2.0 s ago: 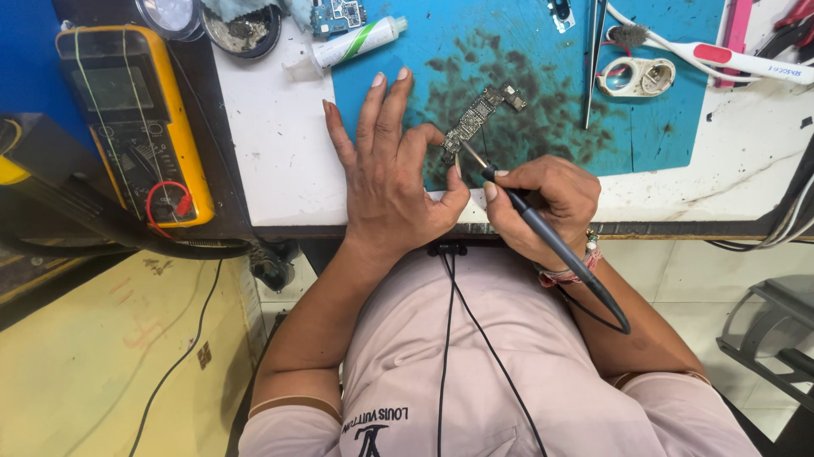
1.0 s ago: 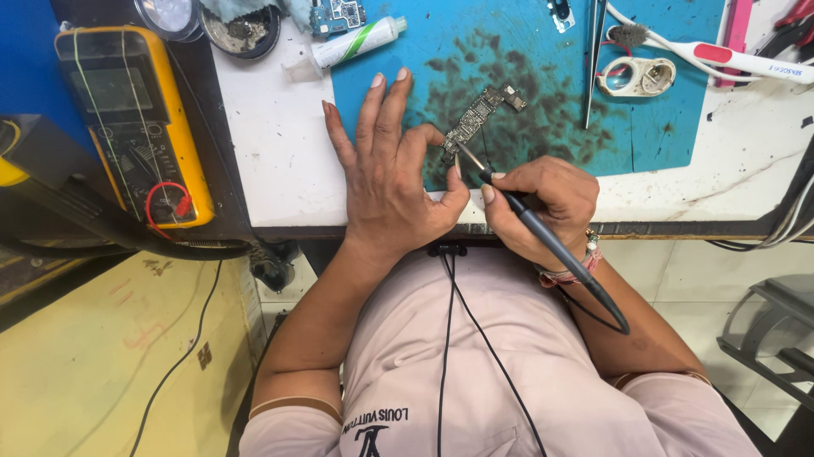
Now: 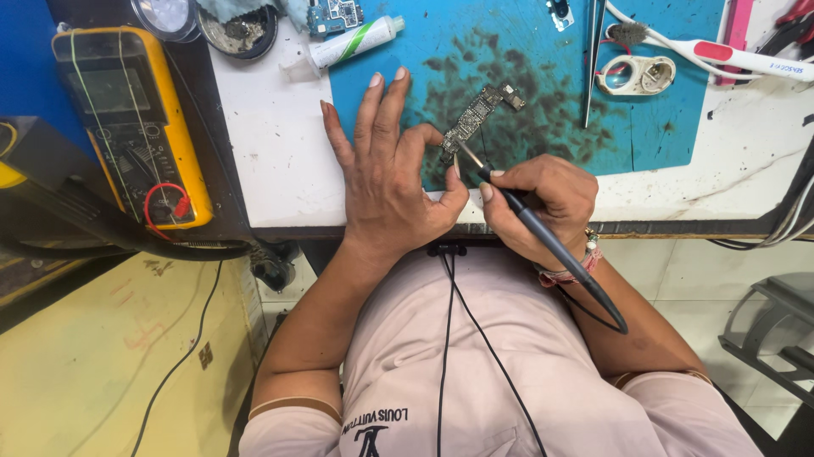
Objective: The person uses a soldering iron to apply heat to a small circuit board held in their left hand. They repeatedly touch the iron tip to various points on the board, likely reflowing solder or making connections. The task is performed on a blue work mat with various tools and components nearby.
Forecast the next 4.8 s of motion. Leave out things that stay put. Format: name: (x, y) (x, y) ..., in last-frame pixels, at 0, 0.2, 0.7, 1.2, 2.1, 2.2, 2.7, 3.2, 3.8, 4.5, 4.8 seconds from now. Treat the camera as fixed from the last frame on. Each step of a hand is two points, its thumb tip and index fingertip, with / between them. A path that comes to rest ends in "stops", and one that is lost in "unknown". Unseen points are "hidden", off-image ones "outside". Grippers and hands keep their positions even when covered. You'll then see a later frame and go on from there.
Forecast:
left hand: (453, 168)/(433, 149) (453, 168)/(433, 149) (453, 169)/(433, 148) (453, 170)/(433, 147) (456, 168)/(435, 142) (457, 167)/(436, 141) (461, 164)/(439, 135) stops

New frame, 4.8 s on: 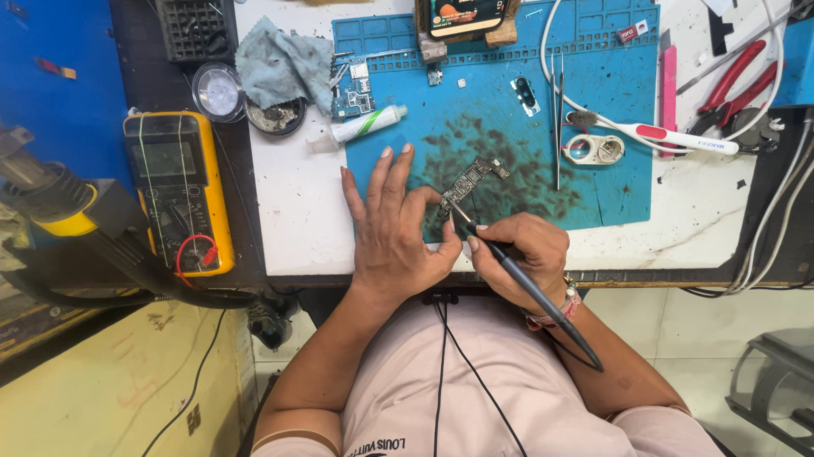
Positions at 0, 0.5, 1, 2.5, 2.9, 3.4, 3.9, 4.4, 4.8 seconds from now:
soldering iron with dark handle: (510, 265) (509, 263) (509, 263) (507, 262) (507, 262) (504, 262) (505, 261) (563, 249) (552, 258)
right hand: (475, 237)/(487, 231) (474, 237)/(488, 229) (473, 237)/(487, 230) (473, 237)/(485, 228) (471, 236)/(485, 227) (471, 236)/(484, 228) (471, 236)/(484, 227) (530, 213)/(538, 205) (536, 228)/(532, 216)

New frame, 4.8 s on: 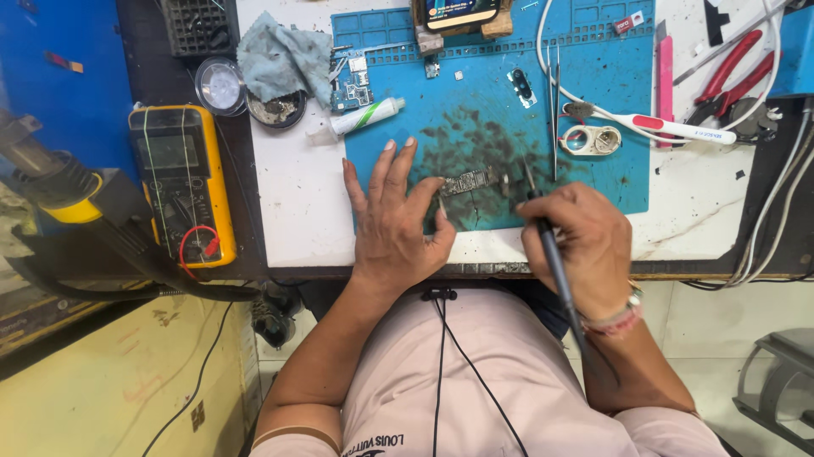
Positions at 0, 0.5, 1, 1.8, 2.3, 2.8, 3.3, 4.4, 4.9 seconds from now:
soldering iron with dark handle: (551, 249) (510, 241) (532, 245) (519, 254) stops
small dark L-shaped circuit board: (469, 182) (454, 177) (452, 181) stops
left hand: (440, 215)/(436, 183) (435, 211)/(435, 187) (469, 218)/(434, 175) (448, 210)/(433, 187) stops
right hand: (535, 219)/(531, 207) (485, 222)/(485, 198) (500, 223)/(517, 190) (487, 227)/(502, 218) stops

